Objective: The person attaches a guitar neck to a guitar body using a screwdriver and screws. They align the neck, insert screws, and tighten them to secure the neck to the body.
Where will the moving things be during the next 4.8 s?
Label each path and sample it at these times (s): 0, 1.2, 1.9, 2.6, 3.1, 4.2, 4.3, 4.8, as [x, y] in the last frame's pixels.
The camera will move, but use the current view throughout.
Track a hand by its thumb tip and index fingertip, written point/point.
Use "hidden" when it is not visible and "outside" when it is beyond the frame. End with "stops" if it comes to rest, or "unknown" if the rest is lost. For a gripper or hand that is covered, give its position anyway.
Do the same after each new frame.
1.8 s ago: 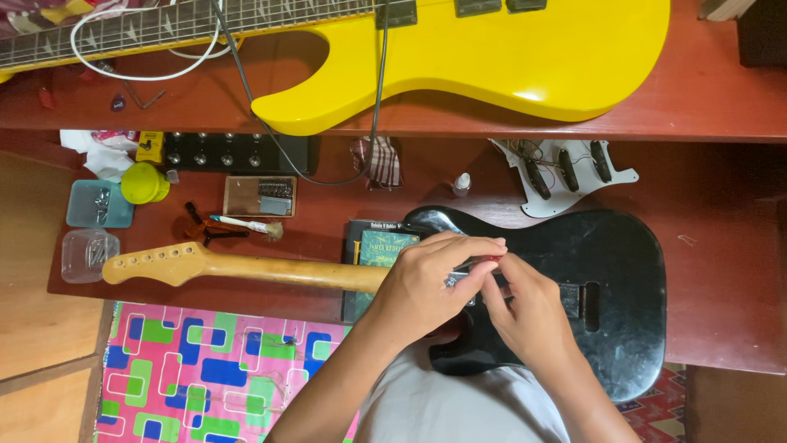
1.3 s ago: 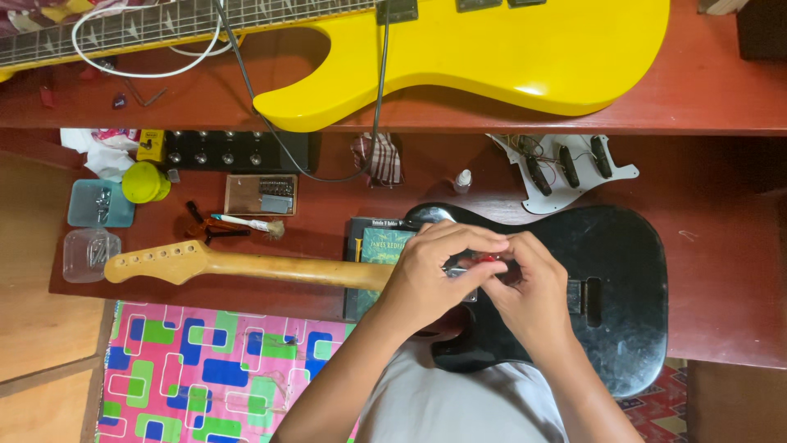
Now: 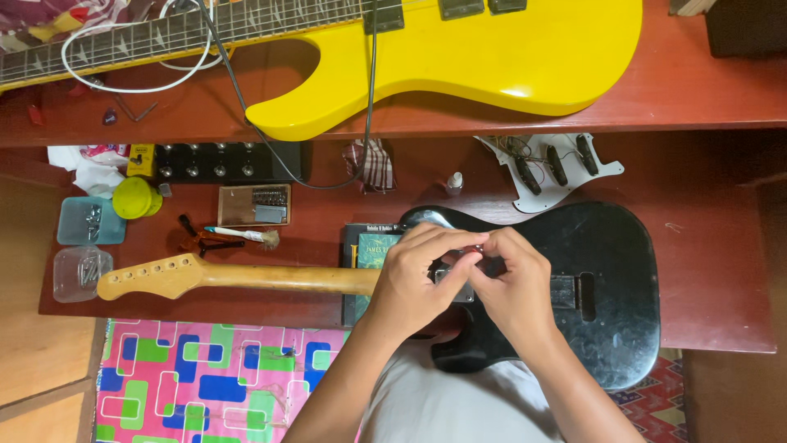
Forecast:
red-handled screwdriver: [475, 250] [474, 256] [471, 256] [461, 256] [460, 244] [468, 262] [469, 266] [457, 258]
left hand: [481, 255]/[486, 237] [474, 261]/[480, 246] [474, 262]/[477, 250] [468, 264]/[466, 249] [466, 254]/[468, 232] [484, 270]/[488, 252] [482, 274]/[479, 244] [461, 275]/[472, 263]
right hand: [468, 257]/[472, 255] [463, 261]/[469, 261] [462, 265]/[460, 260] [458, 271]/[458, 255] [463, 266]/[489, 245] [472, 273]/[482, 220] [485, 275]/[476, 237] [466, 274]/[476, 260]

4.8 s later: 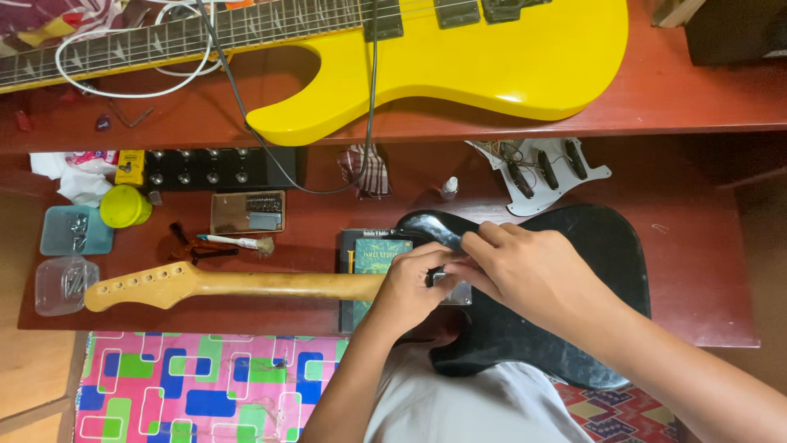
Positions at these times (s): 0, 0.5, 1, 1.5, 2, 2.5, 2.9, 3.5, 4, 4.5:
left hand: [459, 276]/[469, 264] [459, 276]/[464, 270] [457, 274]/[460, 269] [455, 272]/[452, 268] [449, 275]/[453, 273] [451, 272]/[459, 263] [454, 275]/[462, 271] [453, 280]/[456, 279] [462, 275]/[473, 270] [455, 276]/[469, 256]
right hand: [464, 275]/[474, 261] [466, 282]/[471, 267] [469, 272]/[471, 267] [471, 272]/[468, 261] [459, 274]/[465, 260] [470, 265]/[464, 256] [470, 264]/[467, 258] [461, 278]/[466, 270] [469, 280]/[475, 274] [447, 268]/[473, 265]

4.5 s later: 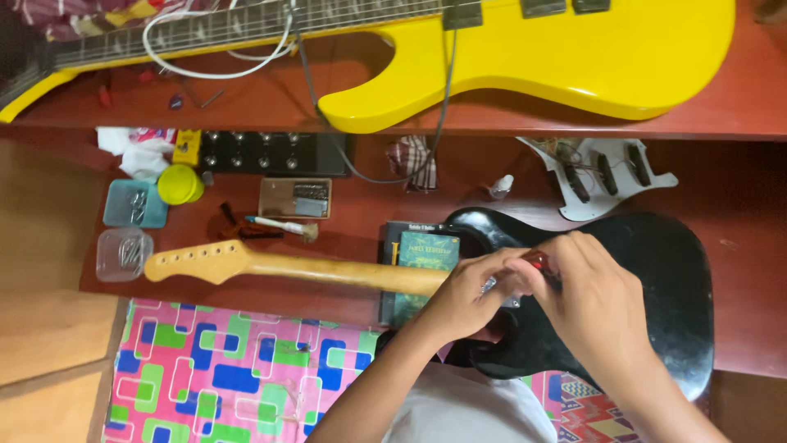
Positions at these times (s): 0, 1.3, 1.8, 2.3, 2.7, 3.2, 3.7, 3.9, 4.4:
red-handled screwdriver: [531, 262] [101, 289] [89, 282] [97, 280] [89, 280] [72, 306] [332, 343] [434, 315] [467, 306]
long silver screw: hidden hidden hidden hidden hidden [90, 316] [347, 354] [484, 323] [485, 305]
left hand: [522, 277]/[537, 258] [99, 300]/[106, 283] [93, 296]/[97, 290] [95, 288]/[102, 283] [88, 290]/[94, 285] [74, 316]/[88, 314] [335, 355]/[346, 353] [438, 326]/[442, 320] [473, 312]/[471, 301]
right hand: [514, 269]/[541, 268] [145, 256]/[140, 263] [140, 254]/[146, 255] [173, 255]/[175, 257] [147, 258]/[148, 261] [79, 324]/[94, 311] [349, 367]/[355, 351] [489, 330]/[495, 325] [492, 313]/[493, 303]

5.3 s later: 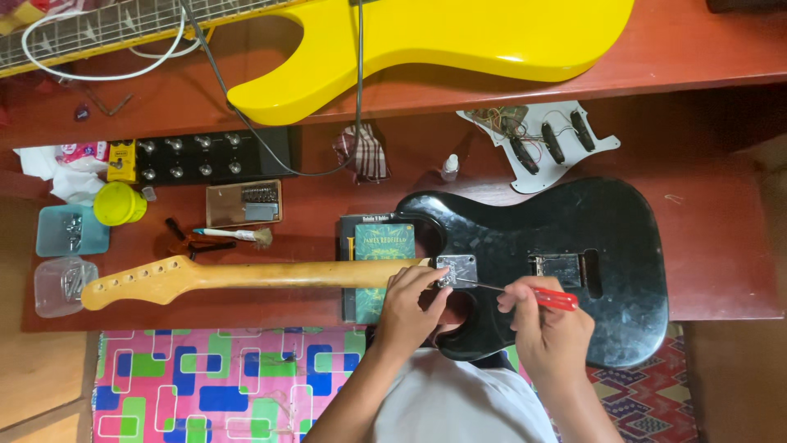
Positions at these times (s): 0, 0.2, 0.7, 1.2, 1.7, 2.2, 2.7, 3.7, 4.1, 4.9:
red-handled screwdriver: [536, 295] [513, 289] [506, 288] [485, 280] [465, 281] [475, 271] [480, 269] [478, 268] [467, 272] [456, 251]
left hand: [446, 287]/[447, 269] [447, 286]/[450, 280] [447, 286]/[450, 280] [438, 291]/[444, 277] [506, 277]/[512, 267] [485, 278]/[492, 260] [487, 281]/[496, 250] [496, 277]/[497, 253] [481, 277]/[483, 259] [455, 253]/[455, 244]
right hand: [524, 286]/[507, 300] [503, 282]/[492, 296] [496, 282]/[491, 287] [467, 272]/[474, 291] [478, 281]/[482, 282] [472, 281]/[468, 272] [471, 278]/[479, 279] [470, 271]/[484, 274] [465, 274]/[469, 270] [479, 271]/[470, 231]

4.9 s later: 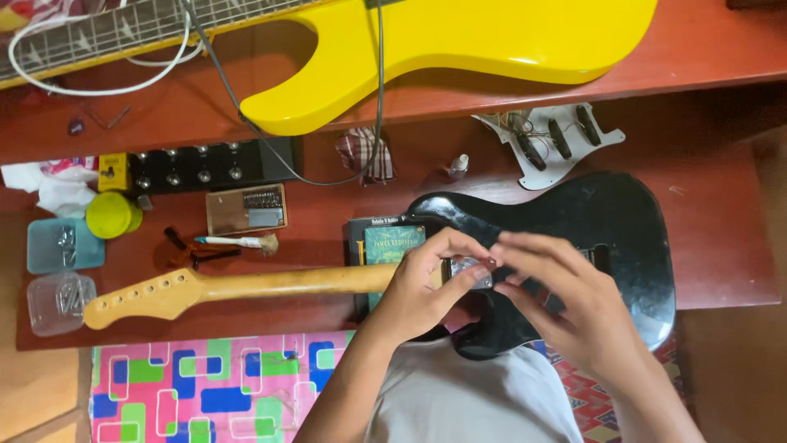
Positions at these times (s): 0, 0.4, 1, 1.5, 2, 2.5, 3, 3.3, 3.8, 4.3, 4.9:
red-handled screwdriver: [487, 263] [479, 287] [476, 287] [474, 287] [473, 286] [472, 285] [472, 285] [471, 283] hidden hidden [470, 285]
left hand: [487, 266]/[485, 255] [495, 293]/[500, 284] [493, 292]/[492, 295] [495, 296]/[497, 285] [482, 290]/[474, 294] [493, 287]/[482, 298] [489, 292]/[486, 288] [484, 285]/[489, 280] [479, 289]/[480, 286] [486, 291]/[486, 289] [483, 288]/[493, 281]
right hand: [510, 282]/[501, 243] [486, 285]/[516, 276] [504, 304]/[507, 299] [486, 294]/[512, 286] [497, 287]/[501, 287] [508, 297]/[507, 293] [496, 293]/[504, 288] [517, 280]/[502, 286] [490, 276]/[491, 276] [505, 295]/[504, 278] [507, 294]/[503, 284]

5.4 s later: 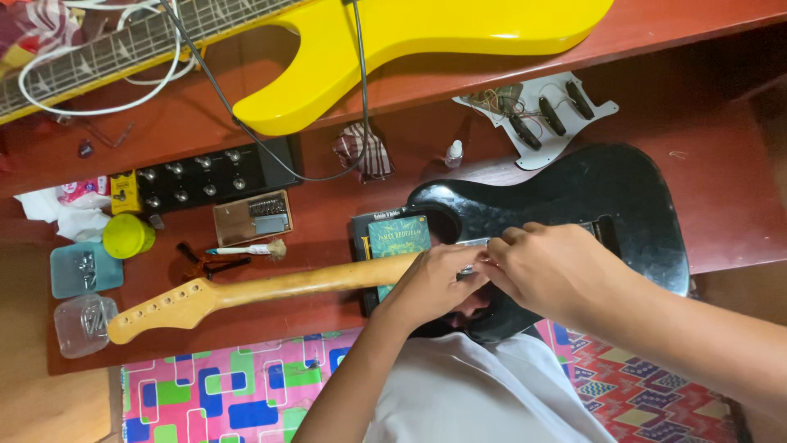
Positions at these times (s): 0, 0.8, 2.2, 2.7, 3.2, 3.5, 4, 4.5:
red-handled screwdriver: [481, 262] [510, 218] [85, 358] [84, 359] [79, 361] [81, 355] [66, 360] outside
left hand: [488, 273]/[496, 268] [491, 250]/[496, 249] [82, 370]/[77, 344] [80, 373]/[82, 347] [78, 373]/[78, 346] [81, 370]/[83, 349] [61, 370]/[74, 347] outside/[5, 372]
right hand: [491, 274]/[502, 266] [491, 228]/[530, 230] [102, 321]/[110, 311] [127, 329]/[124, 322] [116, 330]/[112, 322] [107, 334]/[98, 326] [96, 321]/[90, 322] [23, 381]/[12, 381]

